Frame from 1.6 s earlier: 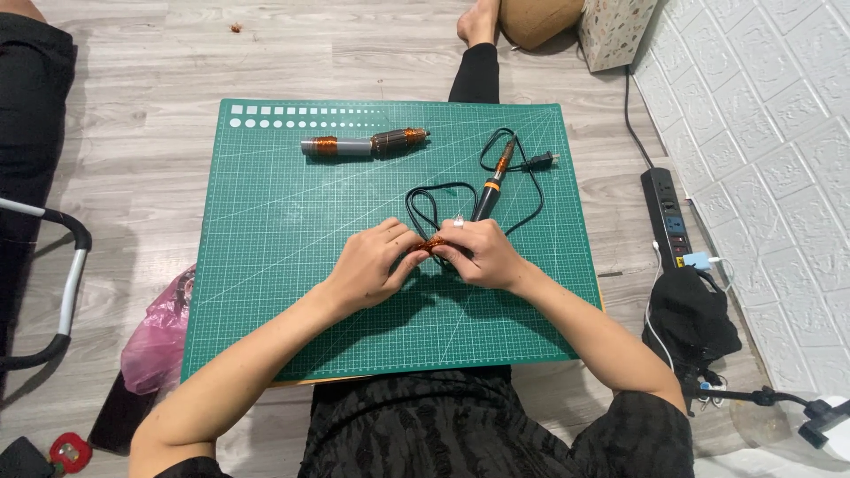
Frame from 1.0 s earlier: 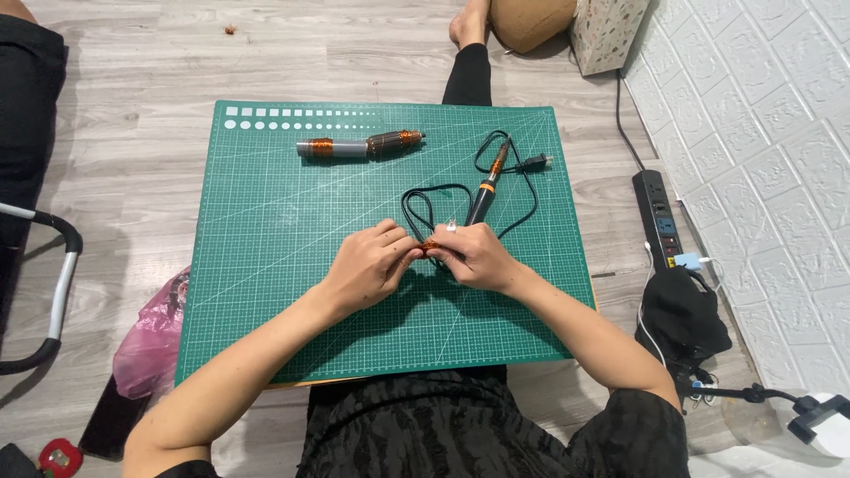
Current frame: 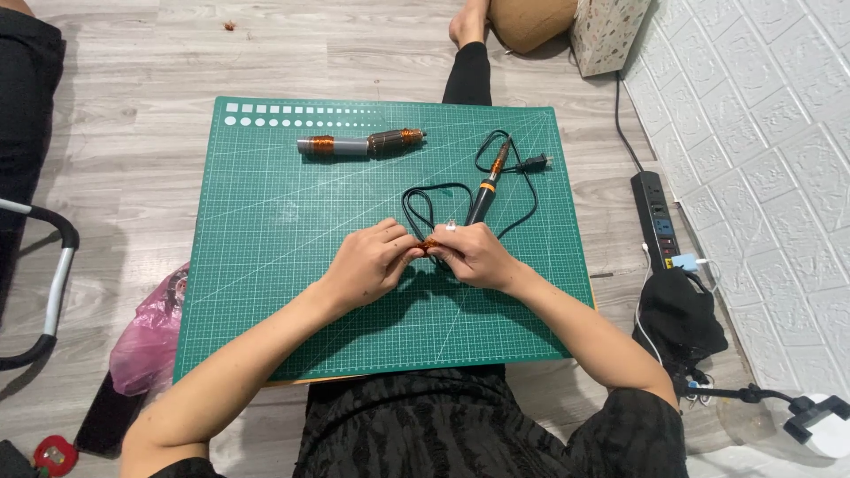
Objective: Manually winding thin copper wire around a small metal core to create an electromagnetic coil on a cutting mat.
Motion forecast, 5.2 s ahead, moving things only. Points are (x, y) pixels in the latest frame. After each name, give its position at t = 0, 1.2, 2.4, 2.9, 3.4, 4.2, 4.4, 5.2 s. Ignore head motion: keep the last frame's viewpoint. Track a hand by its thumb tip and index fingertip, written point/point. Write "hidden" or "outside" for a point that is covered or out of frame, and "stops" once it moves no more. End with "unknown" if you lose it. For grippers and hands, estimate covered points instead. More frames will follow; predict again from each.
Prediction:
left hand: (421, 248)/(414, 252) (422, 248)/(416, 250) (416, 241)/(405, 244) (417, 246)/(405, 242) (419, 248)/(401, 244) (417, 245)/(413, 258) (420, 244)/(417, 255) (423, 247)/(411, 230)
right hand: (428, 243)/(434, 255) (427, 246)/(432, 254) (420, 256)/(421, 238) (422, 248)/(421, 245) (421, 247)/(420, 244) (428, 243)/(428, 244) (430, 238)/(428, 237) (425, 251)/(421, 242)

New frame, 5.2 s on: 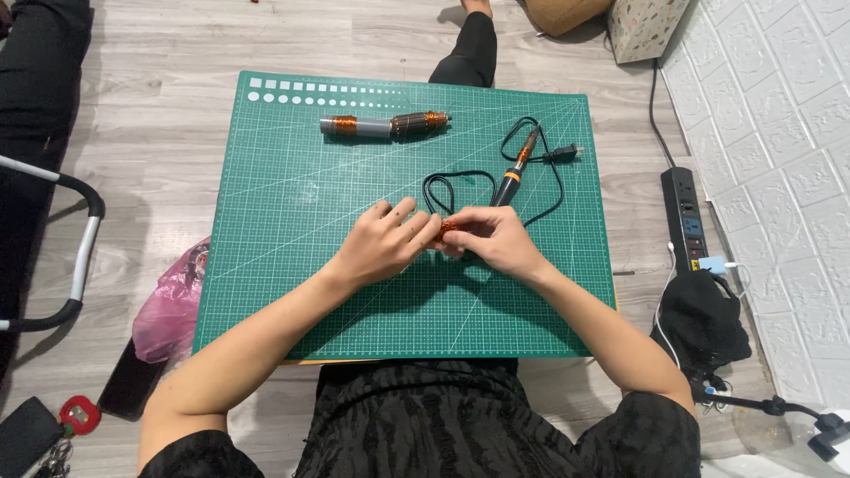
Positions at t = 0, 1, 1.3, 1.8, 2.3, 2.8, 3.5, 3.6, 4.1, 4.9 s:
left hand: (444, 234)/(432, 216) (441, 220)/(426, 226) (441, 223)/(425, 218) (445, 235)/(426, 233) (441, 234)/(427, 235) (437, 232)/(430, 252) (440, 241)/(422, 264) (444, 243)/(423, 268) (438, 234)/(438, 233) (431, 224)/(430, 220)
right hand: (445, 239)/(441, 229) (441, 226)/(438, 215) (439, 229)/(433, 212) (437, 241)/(438, 242) (437, 239)/(441, 245) (437, 248)/(448, 249) (436, 252)/(447, 233) (440, 252)/(448, 239) (440, 250)/(454, 243) (442, 236)/(434, 215)

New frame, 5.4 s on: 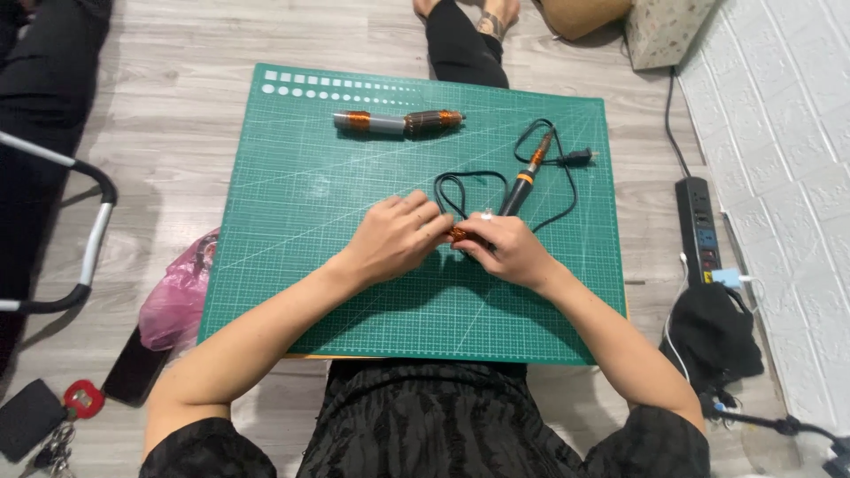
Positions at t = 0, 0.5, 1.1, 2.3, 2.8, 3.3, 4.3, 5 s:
small copper wire coil: (457, 234) (453, 233) (454, 235) (465, 217) (460, 224) (458, 225) (460, 244) (452, 224)
right hand: (456, 243)/(453, 229) (455, 240)/(450, 221) (451, 240)/(446, 226) (469, 223)/(464, 209) (468, 222)/(465, 216) (465, 226)/(463, 219) (461, 231)/(457, 214) (455, 234)/(452, 217)

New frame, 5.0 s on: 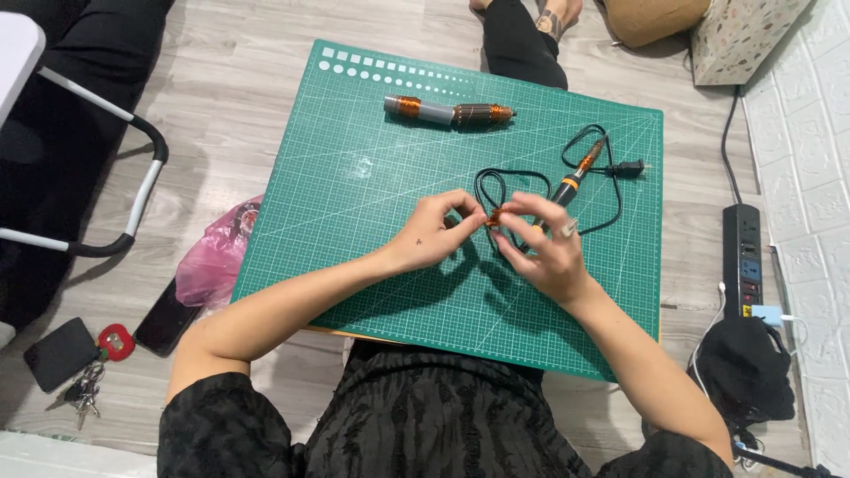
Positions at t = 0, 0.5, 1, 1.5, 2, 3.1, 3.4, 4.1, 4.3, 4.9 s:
small copper wire coil: (494, 219) (490, 234) (498, 227) (495, 224) (495, 221) (493, 206) (485, 235) (493, 231) stops
left hand: (481, 220)/(479, 224) (482, 215)/(479, 216) (490, 227)/(483, 229) (483, 223)/(479, 225) (482, 225)/(477, 228) (468, 211)/(461, 214) (478, 222)/(473, 227) (481, 224)/(478, 230) (477, 208)/(471, 214) (484, 223)/(480, 230)
right hand: (496, 229)/(497, 212) (490, 236)/(493, 207) (510, 229)/(504, 196) (513, 234)/(520, 194) (515, 228)/(527, 206) (508, 246)/(523, 227) (497, 236)/(509, 219) (505, 236)/(518, 223) (487, 246)/(507, 234) (508, 227)/(522, 224)

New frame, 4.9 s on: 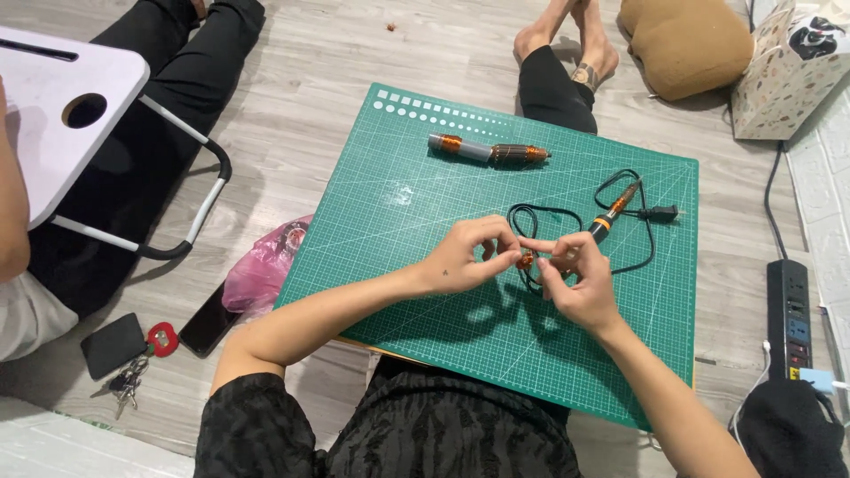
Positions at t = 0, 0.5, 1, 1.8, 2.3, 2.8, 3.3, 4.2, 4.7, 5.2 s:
small copper wire coil: (525, 260) (510, 256) (511, 262) (531, 258) (512, 261) (517, 271) (519, 266) (506, 266) (515, 268) (527, 274)
left hand: (519, 252)/(515, 259) (509, 238)/(510, 243) (513, 246)/(515, 250) (521, 269)/(516, 272) (511, 241)/(506, 248) (513, 263)/(509, 266) (514, 255)/(514, 263) (511, 250)/(510, 258) (513, 253)/(513, 259) (527, 272)/(520, 274)
right hand: (541, 259)/(556, 256) (518, 268)/(527, 259) (520, 274)/(509, 262) (528, 260)/(539, 236) (509, 285)/(510, 284) (503, 276)/(534, 280) (530, 260)/(516, 271) (508, 276)/(513, 253) (516, 268)/(520, 256) (528, 258)/(518, 256)

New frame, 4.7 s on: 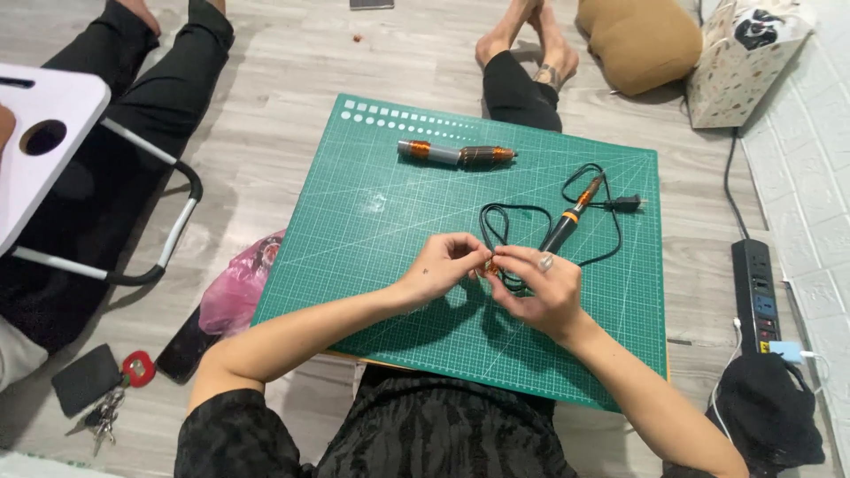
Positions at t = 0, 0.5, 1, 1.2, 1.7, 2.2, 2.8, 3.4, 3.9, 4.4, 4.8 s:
small copper wire coil: (490, 268) (502, 273) (494, 263) (500, 259) (510, 248) (492, 268) (485, 267) (487, 260) (483, 252) (487, 254) (488, 259)
left hand: (488, 254)/(489, 260) (501, 272)/(495, 274) (482, 250)/(477, 255) (486, 257)/(480, 260) (489, 260)/(497, 238) (493, 279)/(501, 250) (487, 269)/(495, 254) (488, 256)/(498, 247) (486, 256)/(498, 239) (486, 261)/(493, 237) (489, 266)/(492, 240)
right hand: (490, 269)/(493, 256) (503, 258)/(493, 257) (487, 284)/(495, 284) (490, 269)/(510, 264) (511, 253)/(519, 235) (502, 266)/(498, 250) (491, 275)/(488, 258) (491, 271)/(494, 254) (495, 266)/(498, 251) (503, 260)/(502, 250) (503, 258)/(505, 245)

